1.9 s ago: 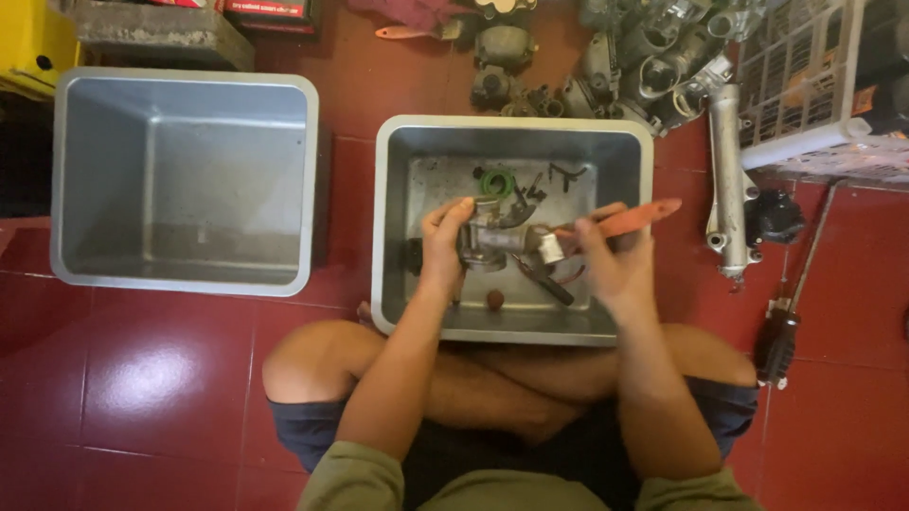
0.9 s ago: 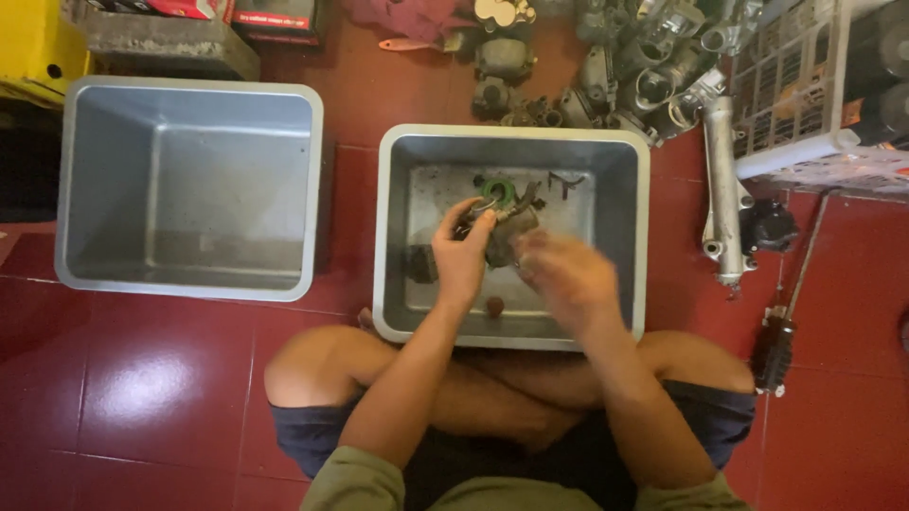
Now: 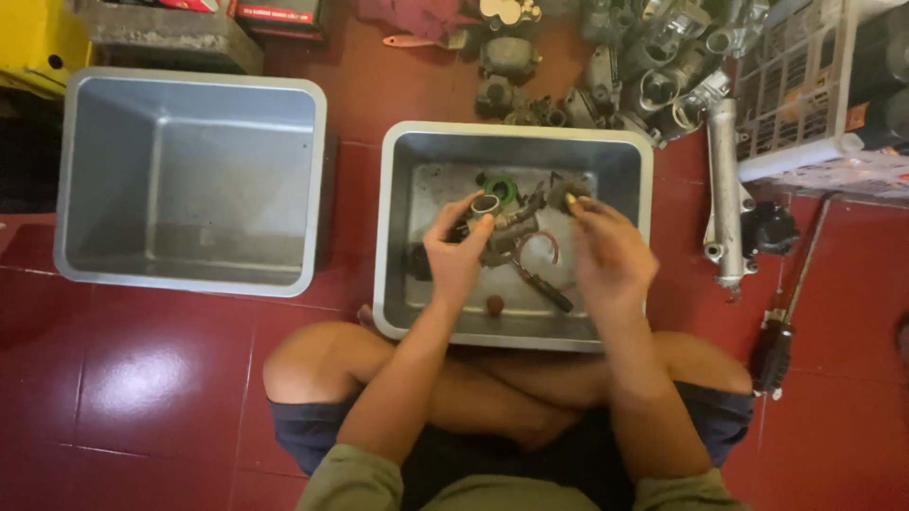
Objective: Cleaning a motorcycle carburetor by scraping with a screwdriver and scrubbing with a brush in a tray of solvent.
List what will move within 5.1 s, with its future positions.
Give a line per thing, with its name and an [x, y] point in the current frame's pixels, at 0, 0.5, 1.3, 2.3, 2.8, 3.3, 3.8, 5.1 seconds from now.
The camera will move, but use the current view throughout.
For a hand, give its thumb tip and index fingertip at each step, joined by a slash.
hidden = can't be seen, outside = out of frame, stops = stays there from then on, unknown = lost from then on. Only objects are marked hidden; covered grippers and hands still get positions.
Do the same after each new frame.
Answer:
metal carburetor body: [497, 230] [504, 227] [517, 236] [520, 233] [516, 231] [505, 230] [487, 227] [491, 219]
orange-handled paintbrush: [585, 224] [609, 224] [572, 236] [585, 237] [572, 247] [567, 255] [572, 249] [535, 265]
left hand: [496, 221]/[483, 194] [516, 237]/[492, 199] [492, 199]/[489, 199] [500, 215]/[504, 206] [486, 210]/[495, 205] [474, 199]/[482, 200] [446, 193]/[479, 204] [474, 196]/[450, 208]
right hand: [573, 236]/[570, 221] [599, 210]/[594, 212] [542, 230]/[550, 214] [544, 235]/[559, 228] [537, 239]/[555, 237] [530, 247]/[542, 242] [537, 239]/[549, 242] [508, 248]/[519, 240]

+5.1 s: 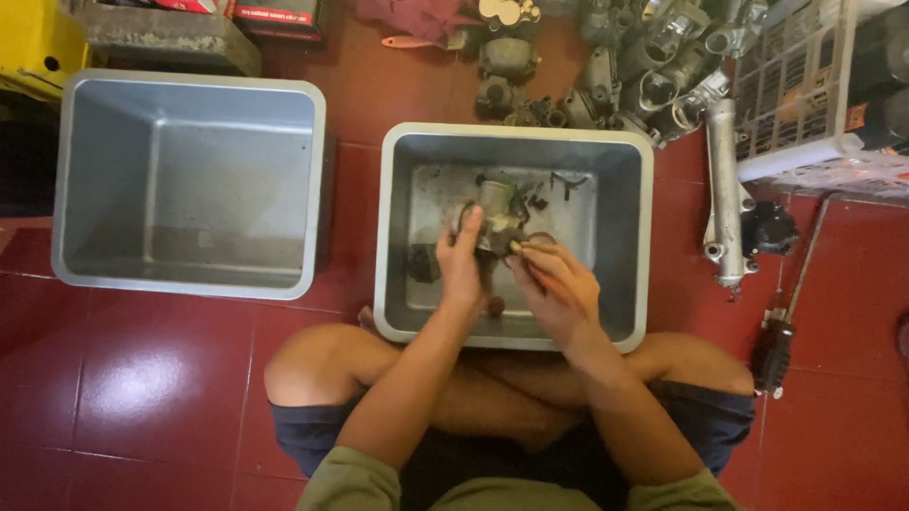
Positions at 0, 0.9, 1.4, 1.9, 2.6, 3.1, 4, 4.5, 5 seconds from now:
metal carburetor body: [493, 220] [514, 241] [515, 240] [522, 241] [527, 240] [523, 244] [514, 243] [501, 239] [507, 236]
orange-handled paintbrush: [537, 267] [603, 234] [569, 253] [597, 245] [606, 238] [599, 239] [578, 256] [595, 244] [596, 234]
left hand: [476, 197]/[452, 209] [495, 224]/[489, 219] [482, 214]/[500, 221] [485, 221]/[507, 219] [513, 234]/[513, 219] [502, 222]/[506, 218] [500, 218]/[504, 216] [475, 205]/[494, 208] [494, 204]/[506, 222]
right hand: [510, 250]/[521, 242] [562, 229]/[571, 234] [536, 252]/[542, 243] [562, 234]/[574, 238] [563, 227]/[573, 236] [553, 239]/[573, 254] [541, 245]/[554, 248] [554, 236]/[568, 234] [564, 221]/[571, 227]

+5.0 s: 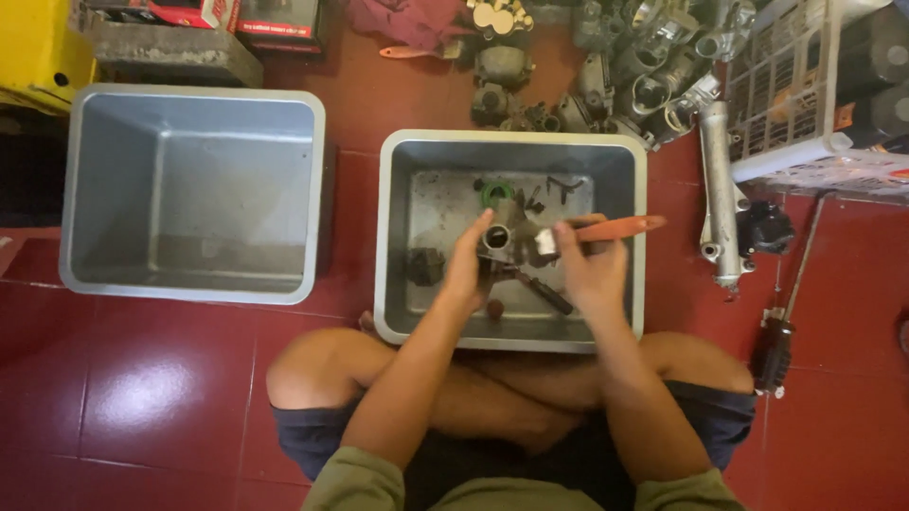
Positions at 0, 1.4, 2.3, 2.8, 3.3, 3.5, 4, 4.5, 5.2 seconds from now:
metal carburetor body: [503, 237] [487, 251] [514, 255] [495, 230] [492, 230] [488, 220] [508, 238] [516, 238] [515, 245]
orange-handled paintbrush: [591, 233] [569, 255] [621, 240] [615, 241] [551, 267] [597, 249] [577, 235] [587, 233] [595, 241]
left hand: [490, 205]/[502, 223] [474, 230]/[488, 219] [497, 241]/[508, 235] [487, 227]/[485, 208] [481, 233]/[485, 207] [465, 218]/[470, 205] [498, 240]/[506, 215] [485, 208]/[511, 223] [493, 221]/[501, 222]
right hand: [558, 221]/[566, 227] [532, 244]/[545, 255] [570, 230]/[587, 239] [574, 233]/[583, 243] [527, 264]/[542, 266] [560, 242]/[566, 249] [545, 236]/[545, 251] [561, 225]/[554, 241] [560, 226]/[554, 231]

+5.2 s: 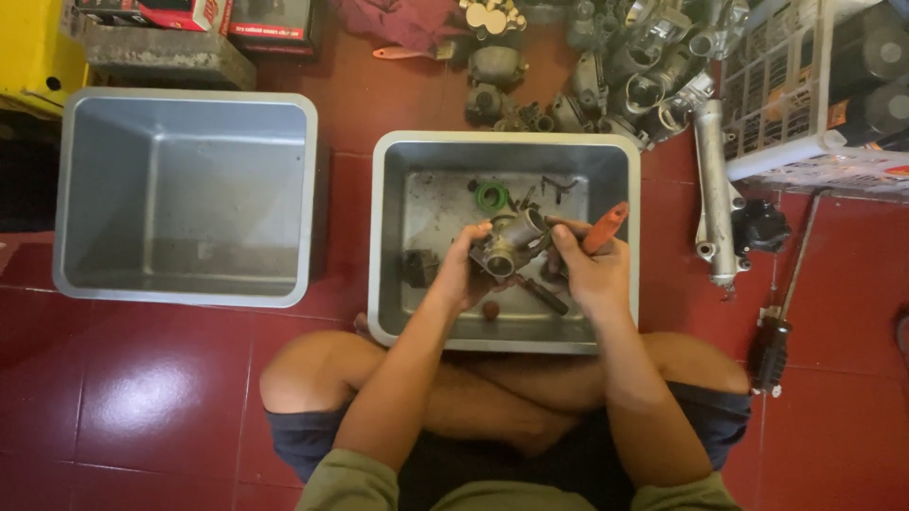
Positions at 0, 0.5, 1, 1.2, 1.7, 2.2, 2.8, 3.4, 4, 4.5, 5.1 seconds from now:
metal carburetor body: [511, 244] [481, 224] [496, 236] [501, 249] [504, 241] [506, 244] [506, 238] [517, 248] [524, 246] stops
orange-handled paintbrush: [591, 238] [610, 235] [566, 255] [576, 261] [589, 253] [583, 252] [594, 248] [632, 244] [599, 258] [602, 255] [577, 243]
left hand: [488, 220]/[498, 221] [457, 215]/[449, 208] [472, 215]/[456, 212] [483, 227]/[470, 220] [492, 235]/[486, 215] [489, 227]/[488, 211] [497, 241]/[477, 207] [527, 263]/[500, 235] [529, 259]/[508, 232] [534, 265]/[508, 231] [532, 275]/[503, 211]
right hand: [555, 224]/[550, 230] [585, 220]/[575, 226] [529, 243]/[545, 260] [545, 245]/[560, 258] [556, 240]/[576, 267] [549, 236]/[556, 250] [565, 230]/[562, 243] [607, 216]/[593, 241] [565, 240]/[567, 255] [575, 241]/[572, 252] [533, 243]/[555, 215]

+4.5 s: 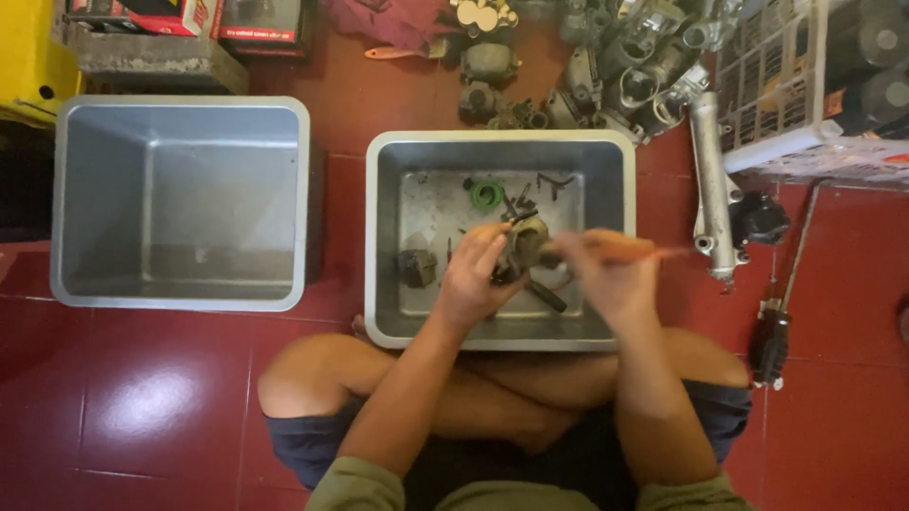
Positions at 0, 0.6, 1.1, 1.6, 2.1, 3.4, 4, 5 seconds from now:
metal carburetor body: [520, 247] [517, 242] [468, 232] [480, 241] [478, 254] [451, 232] [434, 221] [391, 199]
orange-handled paintbrush: [596, 253] [572, 241] [524, 249] [564, 255] [538, 264] [542, 236] [528, 234] [528, 234]
black-handled screwdriver: [531, 285] [531, 285] [531, 285] [531, 285] [531, 285] [531, 285] [501, 274] [422, 307]
left hand: [528, 264]/[500, 230] [526, 275]/[495, 211] [415, 198]/[463, 206] [452, 195]/[451, 203] [457, 207]/[476, 221] [426, 193]/[441, 207] [431, 193]/[405, 206] [359, 173]/[360, 171]
right hand: [568, 240]/[566, 250] [526, 242]/[549, 213] [484, 263]/[511, 225] [529, 253]/[532, 240] [506, 260]/[513, 251] [519, 242]/[535, 261] [529, 285]/[535, 278] [494, 292]/[484, 299]

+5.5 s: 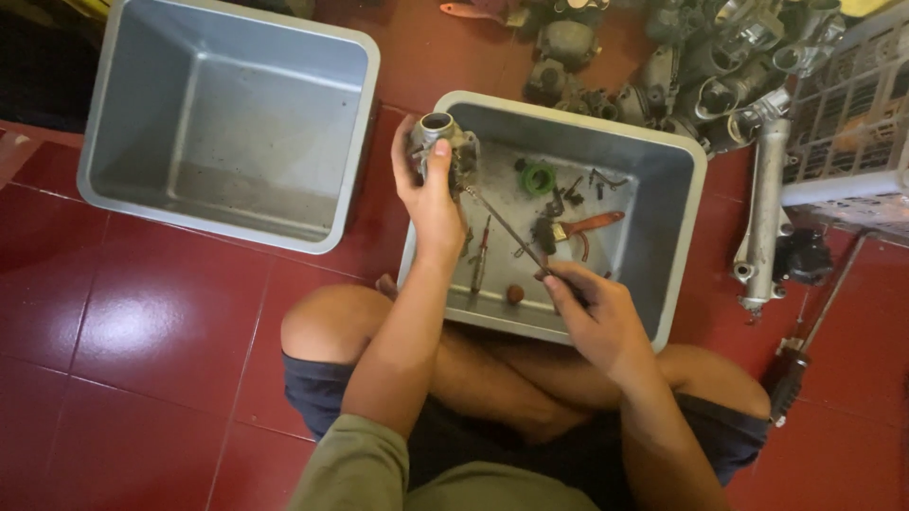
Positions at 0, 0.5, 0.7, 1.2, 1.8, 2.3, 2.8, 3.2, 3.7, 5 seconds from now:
metal carburetor body: [443, 150] [436, 147] [436, 147] [439, 146] [438, 147] [441, 146] [464, 163] [501, 194] [480, 183] [501, 196]
black-handled screwdriver: [543, 268] [549, 265] [551, 266] [549, 274] [549, 270] [547, 270] [576, 259] stops
small red tester screwdriver: [481, 255] [481, 255] [481, 255] [481, 255] [481, 255] [481, 255] [481, 255] [486, 246] [490, 239] [536, 250]
left hand: [446, 137]/[408, 117] [462, 147]/[400, 116] [467, 149]/[399, 115] [478, 154]/[408, 110] [475, 149]/[406, 113] [478, 150]/[413, 114] [457, 130]/[440, 130] [484, 155]/[501, 178] [487, 152]/[447, 165] [505, 159]/[475, 168]
right hand: [549, 277]/[539, 283] [556, 276]/[547, 275] [558, 277]/[551, 276] [561, 286]/[537, 274] [555, 278]/[541, 269] [550, 280]/[538, 268] [566, 260]/[569, 263] [554, 262]/[565, 247] [495, 262]/[496, 267] [529, 276]/[519, 257]

